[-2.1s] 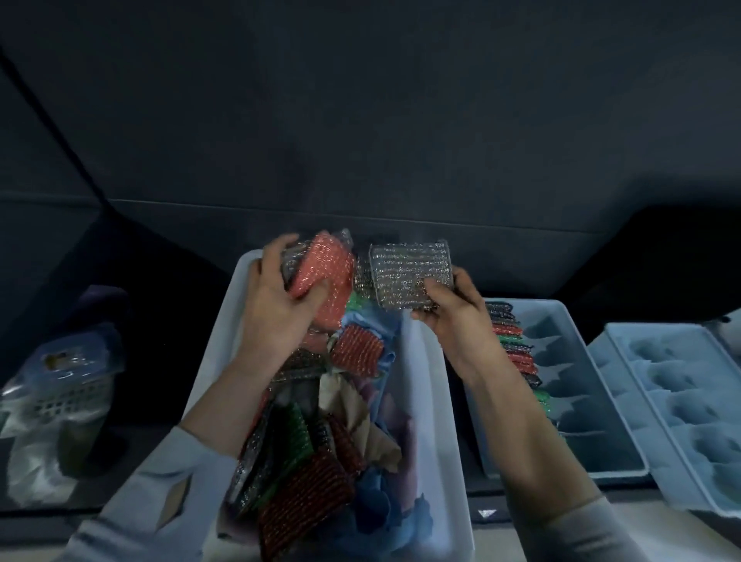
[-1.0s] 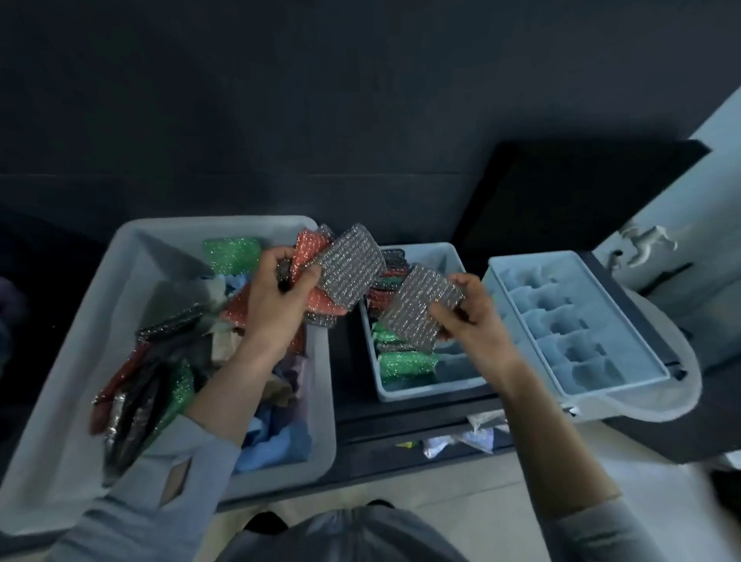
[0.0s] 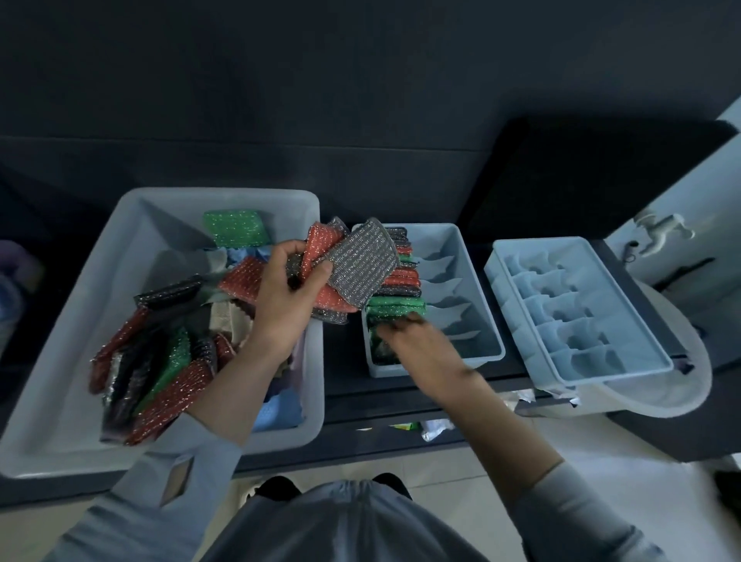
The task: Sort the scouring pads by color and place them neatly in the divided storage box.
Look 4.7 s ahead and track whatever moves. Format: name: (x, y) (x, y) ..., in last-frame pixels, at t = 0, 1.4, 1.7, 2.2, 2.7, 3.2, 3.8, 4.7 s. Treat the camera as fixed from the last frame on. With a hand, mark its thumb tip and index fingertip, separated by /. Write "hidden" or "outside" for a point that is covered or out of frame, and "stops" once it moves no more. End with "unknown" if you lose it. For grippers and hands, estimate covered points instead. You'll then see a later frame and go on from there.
gray scouring pad: (360, 262) (418, 348) (401, 354) (411, 360) stops
gray scouring pad: (386, 348) hidden hidden (408, 348) stops
red scouring pad: (324, 261) (350, 271) (361, 275) (369, 263) (383, 228) (365, 223) (386, 233) (373, 239)
gray scouring pad: hidden hidden hidden hidden (416, 256) (418, 239) (432, 223) (432, 223)
gray scouring pad: hidden hidden hidden hidden hidden hidden (405, 260) (422, 239)
left hand: (336, 261)/(315, 246) (348, 271)/(328, 251) (356, 274)/(341, 254) (361, 262)/(354, 248) (376, 229)/(373, 225) (357, 219)/(349, 214) (378, 231)/(375, 229) (365, 236)/(360, 231)
right hand: (411, 344)/(381, 321) (431, 353)/(442, 345) (410, 354)/(404, 336) (409, 275)/(402, 279) (422, 268)/(427, 260) (448, 249)/(430, 228) (410, 242)/(408, 243) (452, 244)/(436, 225)

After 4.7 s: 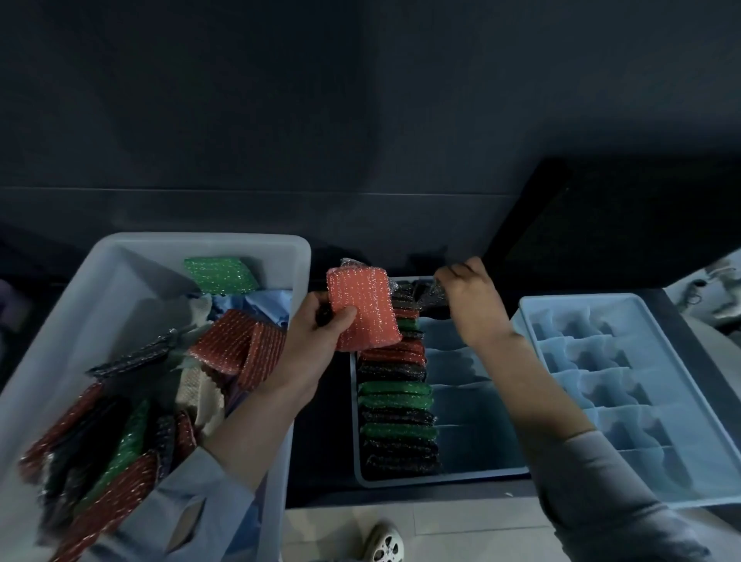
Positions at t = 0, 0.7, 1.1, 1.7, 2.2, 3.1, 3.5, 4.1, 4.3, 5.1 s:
red scouring pad: (364, 307) (369, 295) (360, 295) (362, 300) (380, 307) (432, 316) (436, 317) (442, 318) stops
gray scouring pad: hidden (455, 280) (441, 285) (438, 298) stops
green scouring pad: (220, 275) (220, 275) (220, 275) (220, 275) (220, 275) (220, 275) (220, 275) (220, 271) (224, 279) (246, 369)
red scouring pad: hidden hidden hidden hidden hidden hidden hidden (156, 323) (140, 356) (104, 424)
left hand: (353, 304)/(348, 297) (362, 301)/(357, 281) (350, 299)/(348, 287) (353, 302)/(352, 292) (370, 307)/(368, 293) (402, 353)/(389, 307) (285, 340)/(282, 311) (146, 331)/(120, 322) (126, 359)/(105, 325) (100, 418)/(104, 403)
right hand: (467, 302)/(448, 278) (463, 283)/(482, 275) (467, 279)/(458, 260) (472, 302)/(456, 284) (405, 300)/(402, 304) (458, 330)/(450, 316) (407, 332)/(402, 310) (260, 291)/(237, 250) (235, 286)/(228, 260) (234, 388)/(249, 337)

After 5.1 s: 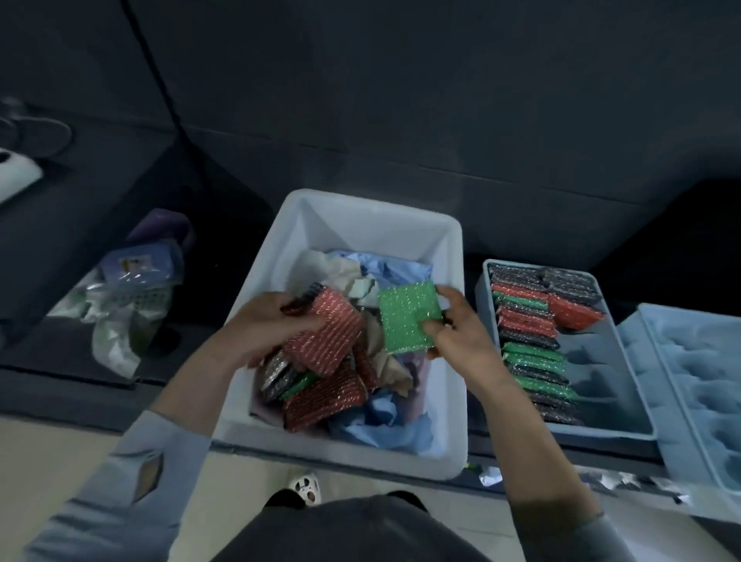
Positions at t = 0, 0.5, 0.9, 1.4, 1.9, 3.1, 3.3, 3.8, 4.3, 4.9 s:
green scouring pad: (410, 316) (406, 309) (547, 288) (581, 311) (558, 315) (576, 308) stops
gray scouring pad: hidden hidden (435, 325) (505, 292) (529, 300) (572, 311) (558, 320) (574, 320) (595, 319) (595, 319)
red scouring pad: hidden hidden hidden hidden hidden (514, 309) (507, 309) (534, 314) (628, 315) (563, 336)
red scouring pad: (324, 330) (340, 312) (458, 276) (502, 227) (500, 245) (508, 262) (497, 262) (508, 266) (500, 266) (522, 303)
gray scouring pad: hidden (333, 272) (454, 230) (489, 184) (483, 212) (493, 226) (483, 226) (524, 223) (487, 230) (523, 260)
left hand: (329, 323)/(319, 316) (341, 319)/(312, 279) (482, 274)/(421, 239) (510, 232)/(480, 216) (510, 247)/(482, 238) (514, 262)/(496, 256) (503, 265)/(487, 256) (521, 266)/(500, 262) (505, 266)/(482, 251) (536, 300)/(503, 268)
right hand: (422, 324)/(430, 287) (418, 316)/(433, 272) (560, 304)/(567, 299) (619, 338)/(596, 308) (585, 331)/(571, 312) (592, 312)/(586, 295) (581, 328)/(564, 314) (580, 290)/(566, 296) (643, 320)/(646, 305) (586, 347)/(577, 328)

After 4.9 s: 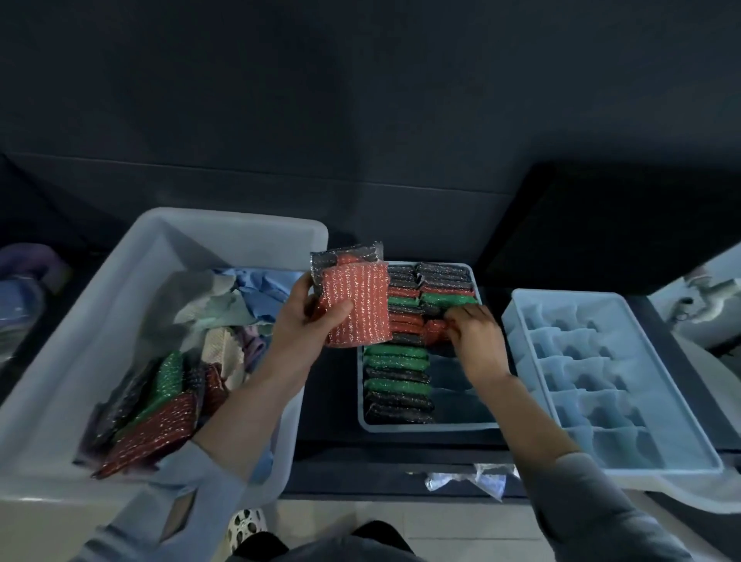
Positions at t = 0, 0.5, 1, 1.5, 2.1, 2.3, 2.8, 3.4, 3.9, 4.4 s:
red scouring pad: (437, 331) (441, 327) (445, 322) (449, 317) stops
red scouring pad: (355, 304) (401, 309) (453, 333) (440, 340) (443, 334) (445, 332) (448, 327) stops
gray scouring pad: (345, 260) (384, 265) (342, 255) (349, 263) (458, 324) (451, 338) (442, 348) (441, 345) stops
red scouring pad: hidden (385, 272) (357, 284) (362, 297) (377, 301) (374, 304) (362, 307) (363, 310) (383, 317) (480, 341)
left hand: (355, 301)/(334, 270) (383, 299)/(375, 277) (347, 289)/(338, 277) (350, 299)/(345, 283) (368, 302)/(361, 269) (364, 304)/(359, 278) (354, 309)/(350, 285) (354, 312)/(351, 289) (372, 317)/(370, 297) (409, 385)/(410, 343)
right hand: (461, 340)/(449, 322) (408, 309)/(412, 301) (468, 338)/(464, 321) (448, 343)/(447, 334) (485, 323)/(478, 307) (479, 343)/(466, 326) (474, 368)/(465, 358) (473, 364)/(460, 358) (430, 326)/(431, 315) (500, 345)/(500, 340)

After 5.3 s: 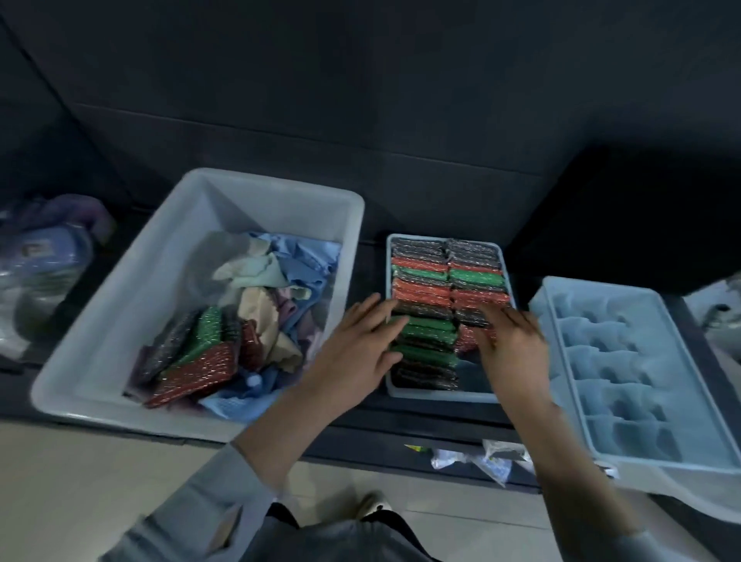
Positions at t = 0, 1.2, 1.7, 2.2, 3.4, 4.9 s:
red scouring pad: hidden (232, 320) (288, 250) (187, 260) (474, 346) (502, 348)
gray scouring pad: hidden hidden (302, 227) (218, 263) (415, 274) (471, 350)
green scouring pad: (205, 333) (222, 326) (216, 249) (194, 243) (384, 237) (439, 268)
gray scouring pad: (168, 344) (185, 341) (216, 283) hidden (376, 256) (433, 295)
red scouring pad: (195, 374) (215, 381) (250, 263) (198, 305) (393, 306) (420, 326)
left hand: (398, 350)/(406, 311) (200, 337)/(216, 319) (205, 267)/(213, 274) (230, 275)/(210, 261) (415, 285)/(394, 265) (421, 312)/(410, 278)
right hand: (484, 335)/(482, 307) (246, 356)/(240, 314) (298, 252)/(326, 233) (255, 299)/(242, 272) (506, 362)/(491, 349) (477, 336)/(477, 335)

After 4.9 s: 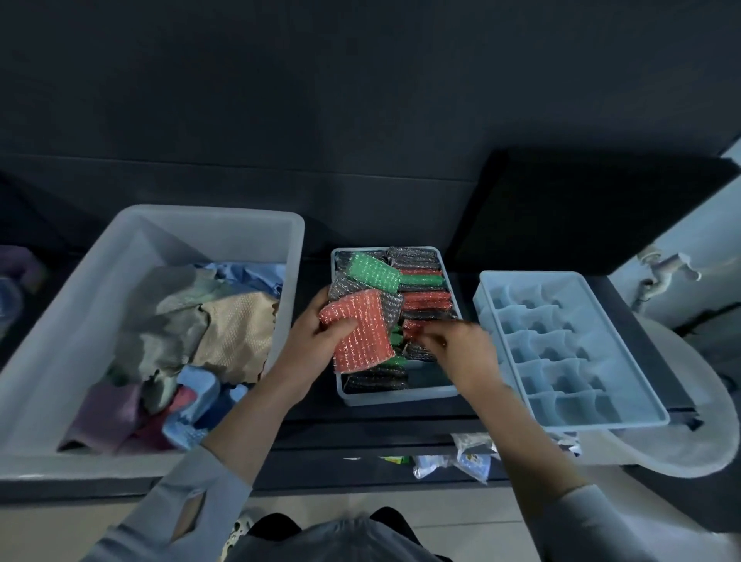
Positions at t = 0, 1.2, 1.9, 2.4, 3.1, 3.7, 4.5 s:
green scouring pad: (373, 273) (419, 361) hidden hidden (427, 354) stops
gray scouring pad: (368, 299) (376, 304) (436, 363) (426, 368) stops
red scouring pad: (358, 330) (354, 333) (356, 331) (374, 337) (426, 378) (433, 380) (433, 380)
empty blue divided box: (566, 350) (566, 350) (566, 350) (566, 350) (566, 350) (566, 350) (554, 335)
left hand: (359, 317)/(347, 287) (355, 317)/(342, 289) (352, 316)/(339, 300) (365, 326)/(351, 313) (370, 389)/(377, 377) (361, 379)/(369, 372) (427, 349)/(409, 306)
right hand: (420, 334)/(422, 334) (441, 382)/(425, 358) (458, 365)/(452, 354) (396, 344)/(396, 332) (455, 375)/(438, 373) (446, 351)/(447, 342) (517, 366)/(532, 373)

